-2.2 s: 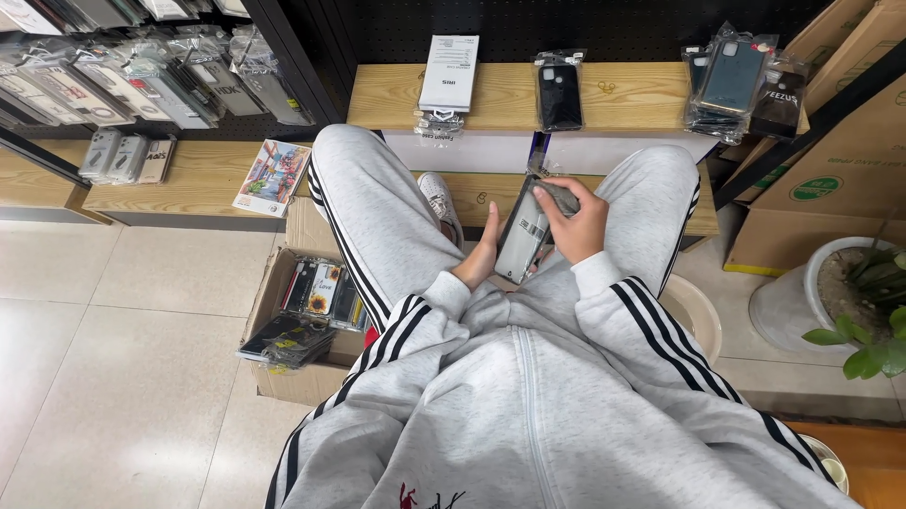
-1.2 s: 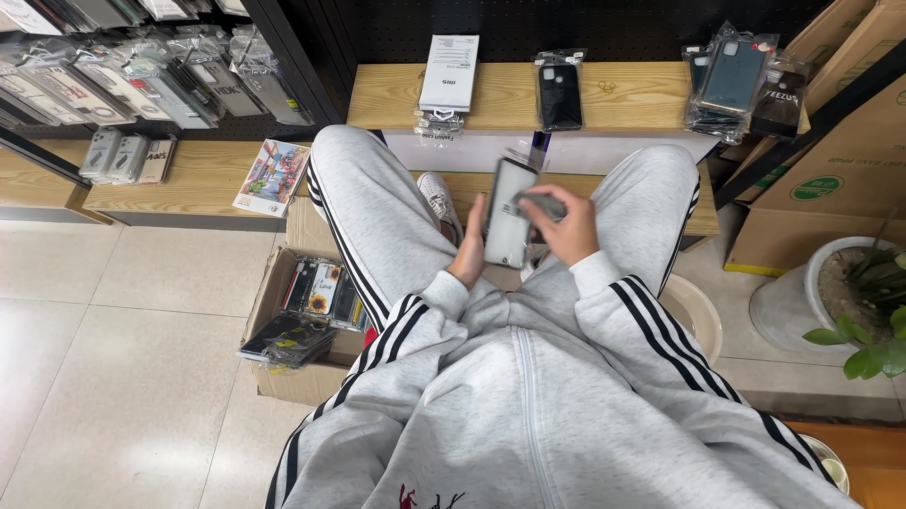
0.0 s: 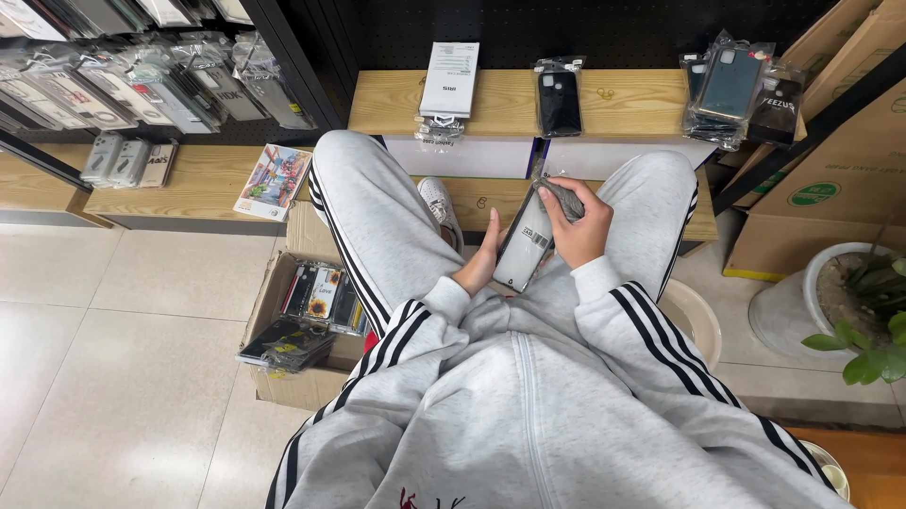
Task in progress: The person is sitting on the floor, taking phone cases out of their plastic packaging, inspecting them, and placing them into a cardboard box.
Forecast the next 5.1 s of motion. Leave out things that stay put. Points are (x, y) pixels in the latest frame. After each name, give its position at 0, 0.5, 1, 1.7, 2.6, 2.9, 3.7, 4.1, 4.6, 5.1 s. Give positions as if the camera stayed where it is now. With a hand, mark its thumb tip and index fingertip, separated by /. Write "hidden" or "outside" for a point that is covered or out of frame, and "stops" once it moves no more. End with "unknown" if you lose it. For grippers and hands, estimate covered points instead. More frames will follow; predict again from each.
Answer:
gray folded cloth: (566, 199) (541, 213) (531, 221) (548, 210) (516, 235) (549, 206) (528, 222) (537, 214) (553, 205) (575, 194)
black phone case in plastic bag: (529, 236) (497, 206) (484, 201) (522, 229) (505, 220) (523, 234) (494, 205) (493, 205) (499, 206) (519, 224)
left hand: (503, 211)/(540, 220) (454, 196)/(492, 190) (448, 197)/(473, 190) (481, 210)/(529, 220) (460, 204)/(463, 202) (487, 203)/(515, 211) (454, 197)/(463, 190) (454, 196)/(472, 193) (464, 197)/(505, 197) (492, 203)/(532, 208)
right hand: (541, 184)/(547, 180) (515, 213)/(519, 202) (507, 225)/(507, 212) (522, 205)/(526, 197) (495, 239)/(492, 228) (529, 200)/(531, 193) (504, 226)/(505, 214) (511, 216)/(513, 204) (523, 203)/(527, 193) (553, 183)/(560, 178)

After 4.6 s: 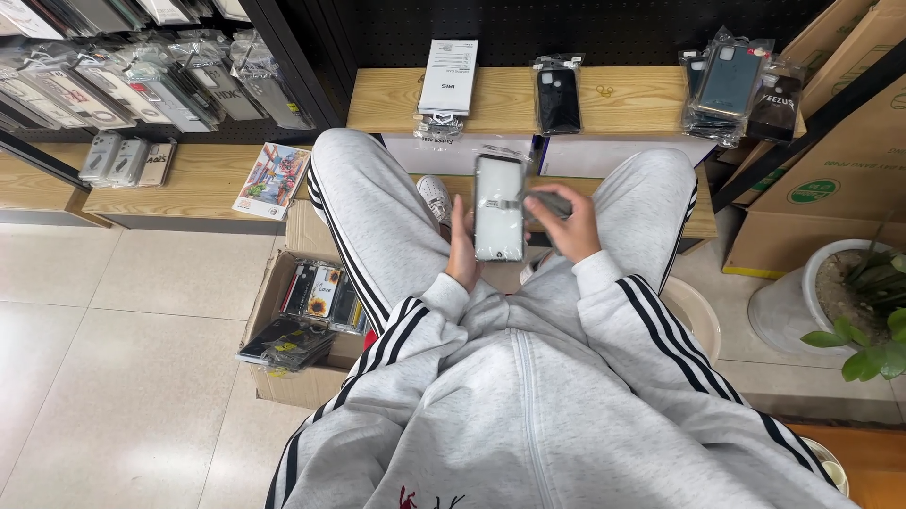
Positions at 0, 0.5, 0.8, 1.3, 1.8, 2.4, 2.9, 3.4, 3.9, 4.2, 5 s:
gray folded cloth: (553, 204) (576, 193) (562, 200) (549, 203) (566, 196) (543, 210) (536, 214) (572, 192) (553, 204) (520, 240) (573, 135)
black phone case in plastic bag: (500, 205) (520, 223) (524, 232) (520, 233) (527, 233) (507, 213) (495, 205) (517, 220) (509, 217) (473, 198) (551, 90)
left hand: (465, 196)/(506, 195) (493, 201)/(533, 206) (476, 204)/(494, 206) (482, 202)/(515, 205) (473, 204)/(492, 204) (477, 190)/(499, 196) (463, 191)/(476, 187) (493, 203)/(531, 221) (492, 209)/(525, 224) (486, 192)/(440, 169) (486, 221)/(471, 194)
right hand: (523, 202)/(528, 191) (554, 182)/(561, 177) (534, 191)/(540, 184) (524, 197)/(527, 189) (543, 184)/(549, 178) (519, 206)/(523, 196) (507, 218)/(510, 205) (549, 181)/(553, 174) (534, 200)/(541, 175) (496, 247)/(499, 226) (564, 112)/(574, 130)

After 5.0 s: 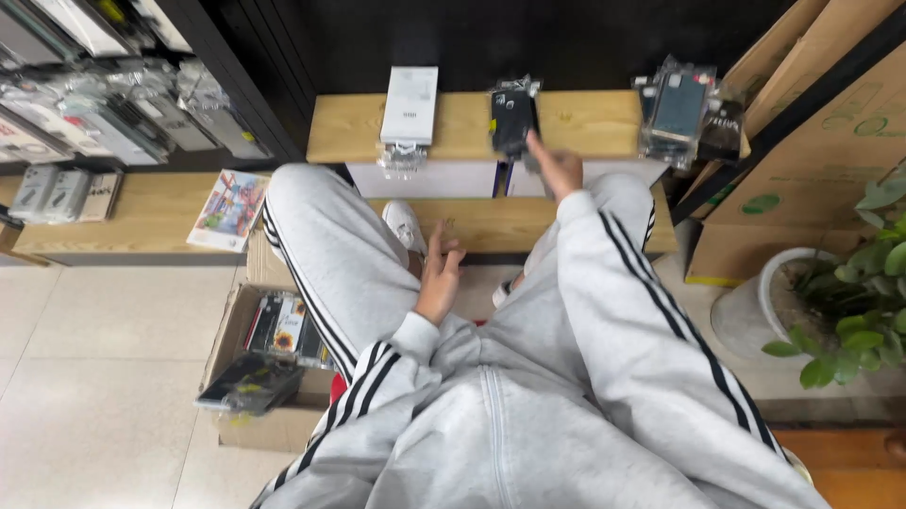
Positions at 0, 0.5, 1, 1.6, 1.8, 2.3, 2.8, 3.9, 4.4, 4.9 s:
gray folded cloth: (538, 160) (527, 211) (531, 216) (528, 207) (512, 220) (519, 244) (513, 242) (500, 252) (497, 260) (490, 270)
clear phone case in white retail box: (409, 105) (409, 105) (414, 104) (441, 125) (470, 179) (469, 217) (475, 241) (475, 240) (471, 240) (468, 241)
left hand: (457, 250)/(440, 223) (444, 166)/(438, 164) (437, 146)/(404, 120) (480, 152)/(442, 94) (511, 201)/(465, 135) (462, 213)/(453, 229) (469, 234)/(473, 229) (462, 225)/(468, 216) (444, 231)/(481, 230) (441, 224)/(476, 227)
right hand: (527, 139)/(538, 154) (507, 211)/(513, 205) (509, 216)/(516, 209) (502, 205)/(520, 177) (484, 224)/(502, 204) (507, 230)/(509, 213) (492, 239)/(492, 228) (480, 256)/(475, 242) (474, 265)/(475, 252) (465, 280)/(463, 267)

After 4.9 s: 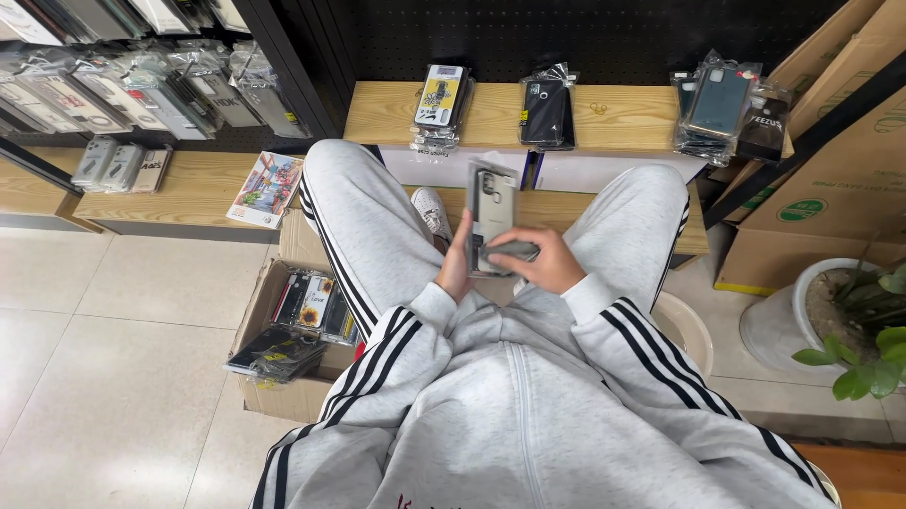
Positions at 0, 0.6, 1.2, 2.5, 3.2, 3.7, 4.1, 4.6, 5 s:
gray folded cloth: (512, 250) (513, 251) (507, 256) (532, 235) (531, 229) (541, 226) (557, 214) (544, 219) (503, 261)
clear phone case in white retail box: (493, 218) (500, 219) (486, 215) (480, 206) (490, 214) (511, 235) (513, 239) (508, 230) (484, 218)
left hand: (467, 202)/(501, 209) (471, 211)/(489, 215) (452, 201)/(493, 203) (458, 209)/(479, 208) (466, 205)/(497, 207) (507, 237)/(517, 233) (535, 254)/(530, 209) (506, 223)/(515, 198) (482, 208)/(484, 191)
right hand: (487, 259)/(486, 246) (490, 258)/(486, 245) (482, 266)/(478, 252) (512, 242)/(512, 228) (504, 238)/(506, 223) (510, 221)/(513, 210) (528, 207)/(532, 198) (518, 215)/(518, 207) (480, 263)/(472, 253)

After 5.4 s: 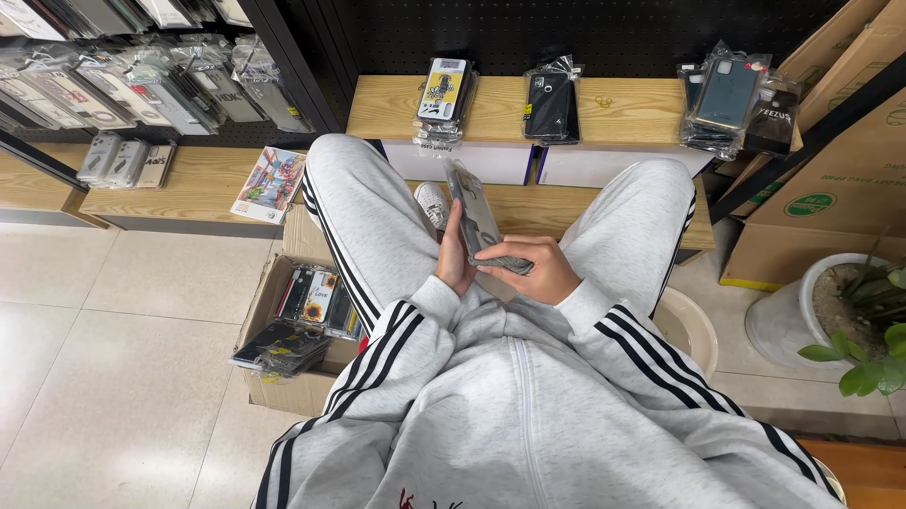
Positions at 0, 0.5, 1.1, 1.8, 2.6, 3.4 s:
gray folded cloth: (507, 263) (512, 255) (560, 209) (576, 203) (561, 215) (519, 239)
clear phone case in white retail box: (474, 216) (480, 212) (516, 221) (516, 230) (521, 233) (512, 222)
left hand: (455, 198)/(477, 198) (449, 198)/(483, 204) (521, 257)/(511, 204) (501, 263)/(513, 217) (506, 270)/(517, 225) (503, 258)/(508, 218)
right hand: (481, 263)/(471, 258) (489, 252)/(479, 245) (537, 201)/(539, 194) (558, 191)/(558, 188) (543, 203)/(546, 197) (499, 235)/(494, 227)

